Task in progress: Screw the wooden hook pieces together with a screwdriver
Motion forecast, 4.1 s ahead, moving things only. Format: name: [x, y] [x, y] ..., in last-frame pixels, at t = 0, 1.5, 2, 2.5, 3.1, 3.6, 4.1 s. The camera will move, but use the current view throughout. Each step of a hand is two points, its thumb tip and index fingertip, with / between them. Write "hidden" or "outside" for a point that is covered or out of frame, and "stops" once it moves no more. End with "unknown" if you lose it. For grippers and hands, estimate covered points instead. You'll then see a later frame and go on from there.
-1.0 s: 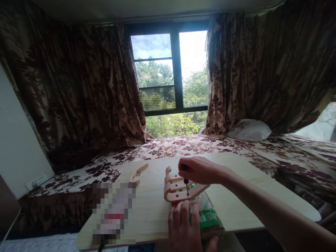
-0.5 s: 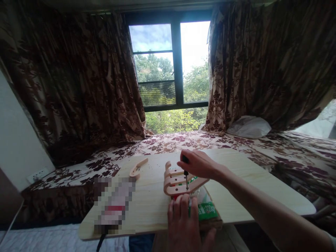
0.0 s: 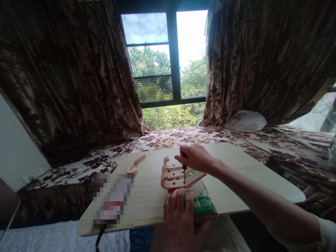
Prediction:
left hand: [209, 221]/[194, 193] [203, 219]/[194, 193] [198, 219]/[186, 195] [189, 218]/[178, 187] [190, 221]/[179, 182] [190, 221]/[182, 190] [191, 219]/[185, 191]
right hand: [178, 156]/[184, 158] [178, 163]/[181, 164] [177, 157]/[180, 158] [178, 157]/[181, 157] [179, 157]/[182, 158] [177, 165]/[184, 166] [179, 160]/[183, 161]

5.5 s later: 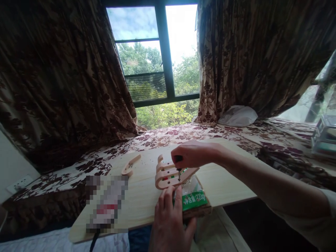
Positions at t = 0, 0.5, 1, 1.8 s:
black-handled screwdriver: [179, 168] [178, 165] [177, 167] [172, 147]
left hand: [186, 214]/[180, 188] [184, 214]/[180, 189] [185, 215]/[181, 188] [180, 177]/[172, 163]
right hand: [180, 165]/[178, 166] [172, 156]/[177, 157] [172, 159]/[173, 159] [169, 142]/[170, 143]

